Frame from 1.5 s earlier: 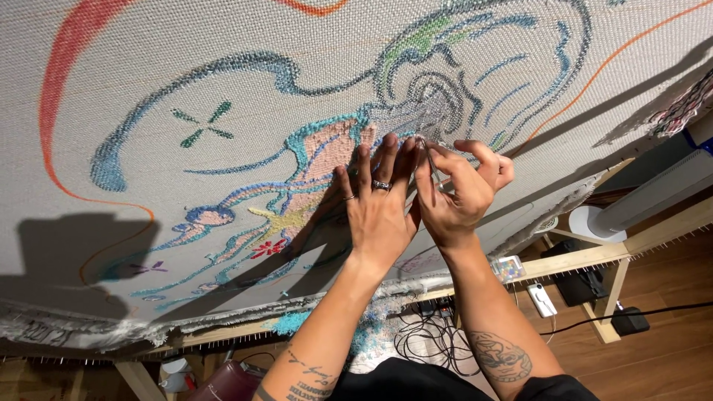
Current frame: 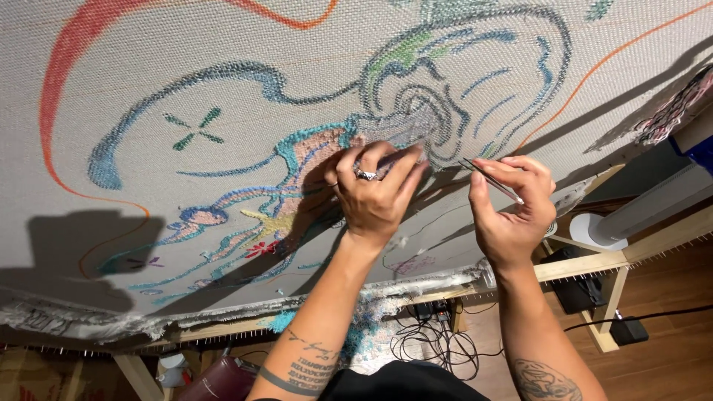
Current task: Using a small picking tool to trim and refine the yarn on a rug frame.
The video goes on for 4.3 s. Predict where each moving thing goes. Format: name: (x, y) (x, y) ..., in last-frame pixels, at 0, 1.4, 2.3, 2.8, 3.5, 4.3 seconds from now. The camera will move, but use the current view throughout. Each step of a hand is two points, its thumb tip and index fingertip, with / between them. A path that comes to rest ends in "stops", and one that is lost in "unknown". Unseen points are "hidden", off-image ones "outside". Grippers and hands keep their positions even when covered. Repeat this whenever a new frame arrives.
small metal tweezers: (491, 180) (472, 182) (488, 177) (462, 175) (445, 176) (495, 173)
left hand: (426, 161)/(419, 150) (425, 175)/(428, 141) stops
right hand: (474, 168)/(482, 169) (455, 167)/(457, 170) (468, 162)/(476, 162) (444, 160)/(449, 159) (441, 167)/(442, 156) (480, 161)/(487, 159)

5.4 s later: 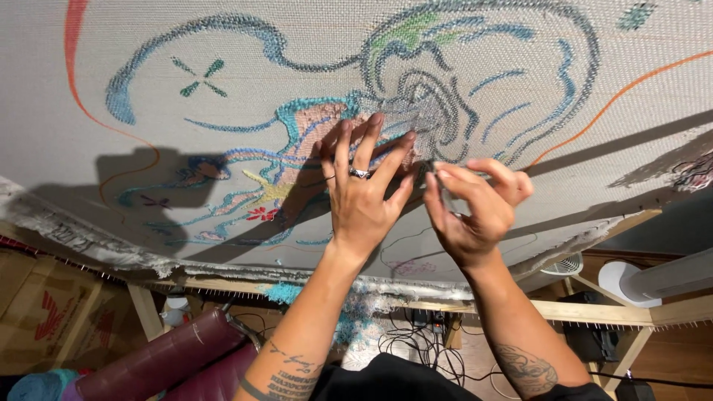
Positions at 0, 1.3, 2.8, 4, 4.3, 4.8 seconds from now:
small metal tweezers: (442, 190) (458, 189) (420, 177) (429, 186) stops
left hand: (414, 172)/(416, 138) (346, 174)/(350, 150) (397, 186)/(410, 143) (389, 172)/(407, 136) stops
right hand: (430, 172)/(436, 174) (444, 169)/(446, 175) (412, 161)/(413, 168) (412, 169)/(415, 171) (413, 168)/(421, 168) (414, 163)/(419, 167)

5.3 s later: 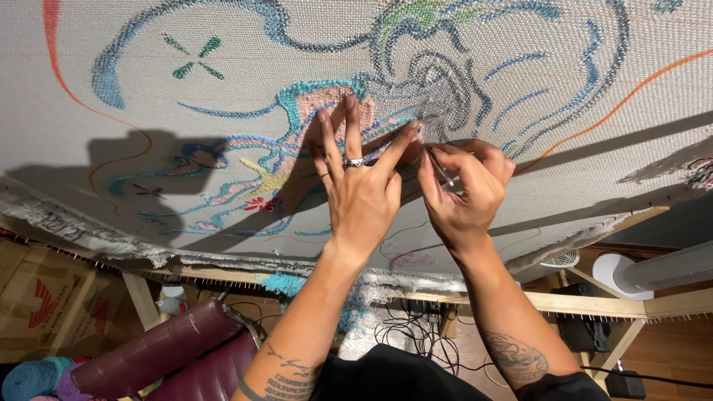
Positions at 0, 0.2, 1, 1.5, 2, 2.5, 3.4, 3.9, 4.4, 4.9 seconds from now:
small metal tweezers: (440, 167) (439, 167) (445, 172) (436, 168) (466, 183) (427, 169) (436, 171) (431, 168) (437, 173) (467, 181)
left hand: (391, 164)/(419, 126) (391, 163)/(419, 126) (393, 162)/(420, 127) (390, 163)/(419, 126) (388, 163)/(417, 126) (388, 164)/(419, 127) (390, 167)/(419, 129) (405, 168)/(419, 132) (412, 165)/(421, 132) (414, 162)/(421, 131)
right hand: (422, 151)/(432, 155) (424, 152)/(428, 157) (427, 154)/(432, 158) (420, 153)/(430, 157) (439, 159)/(445, 162) (416, 145)/(420, 156) (425, 147)/(427, 158) (420, 146)/(424, 156) (424, 154)/(432, 159) (446, 156)/(451, 162)

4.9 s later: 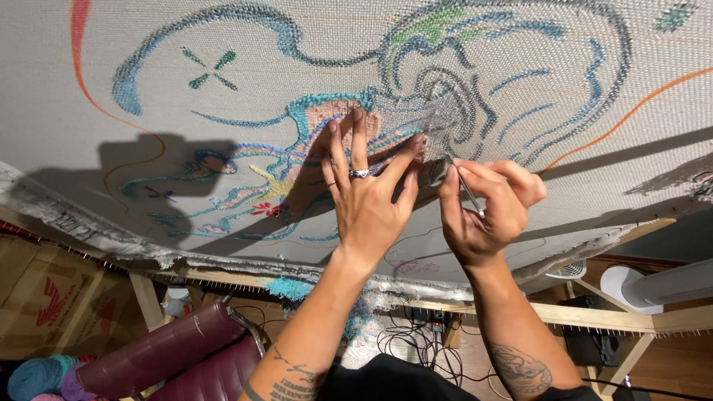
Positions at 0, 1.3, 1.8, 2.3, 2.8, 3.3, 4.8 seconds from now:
small metal tweezers: (468, 189) (495, 187) (497, 170) (445, 190) (432, 184) (434, 184) (439, 186)
left hand: (416, 170)/(424, 140) (423, 170)/(417, 146) (424, 156)/(423, 152) (397, 192)/(396, 195) (410, 178)/(406, 174) (413, 175)/(419, 145) (410, 176)/(418, 140)
right hand: (448, 165)/(453, 170) (468, 164)/(479, 167) (469, 176)/(476, 172) (428, 178)/(435, 176) (423, 165)/(425, 169) (421, 168)/(428, 168) (429, 162)/(432, 165)

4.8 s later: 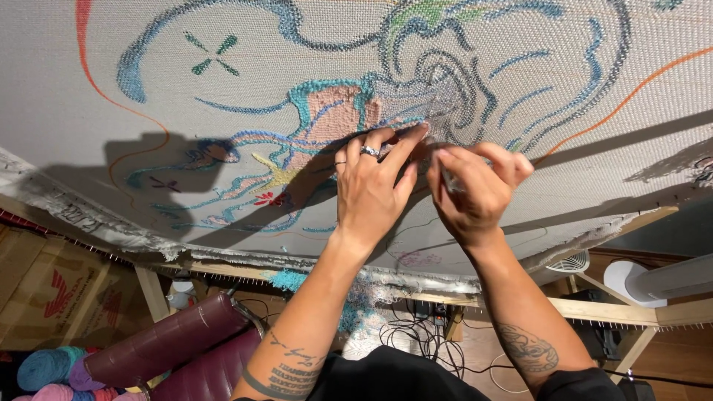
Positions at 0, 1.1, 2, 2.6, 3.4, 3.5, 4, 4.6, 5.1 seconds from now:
small metal tweezers: (444, 175) (439, 169) (452, 179) (440, 174) (439, 173) (445, 180) (433, 175) (475, 181) (440, 175)
left hand: (415, 167)/(424, 130) (414, 168)/(424, 132) (412, 168)/(425, 134) (413, 170)/(426, 134) (415, 169)/(425, 133) (414, 170)/(425, 133) (414, 171)/(424, 133) (433, 166)/(429, 133) (410, 163)/(432, 132)
right hand: (434, 151)/(437, 154) (426, 152)/(433, 157) (440, 153)/(443, 157) (429, 154)/(432, 161) (428, 153)/(429, 158) (434, 161)/(436, 165) (420, 158)/(427, 162) (456, 165)/(461, 161) (429, 160)/(434, 163)

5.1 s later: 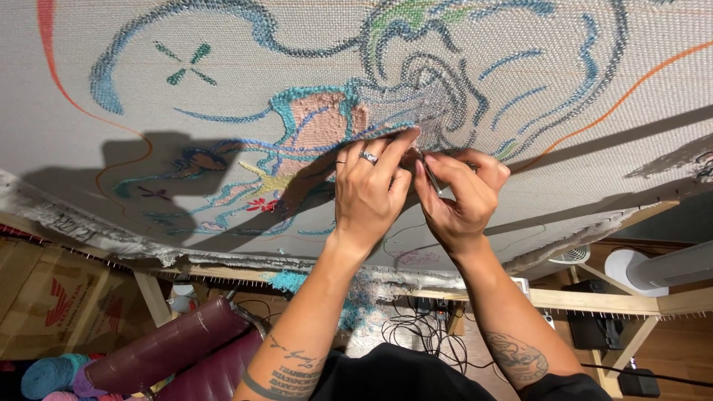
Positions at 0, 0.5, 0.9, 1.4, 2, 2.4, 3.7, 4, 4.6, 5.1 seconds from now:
small metal tweezers: (429, 175) (441, 182) (437, 173) (430, 175) (436, 184) (434, 198) (433, 191) (434, 182) (428, 198) (432, 189)
right hand: (417, 160)/(423, 162) (422, 163)/(428, 165) (422, 157)/(422, 160) (418, 160)/(422, 162) (420, 167)/(425, 167) (415, 181)/(416, 179) (417, 171)/(419, 171) (419, 165)/(425, 164) (410, 187)/(413, 188) (414, 168)/(416, 167)

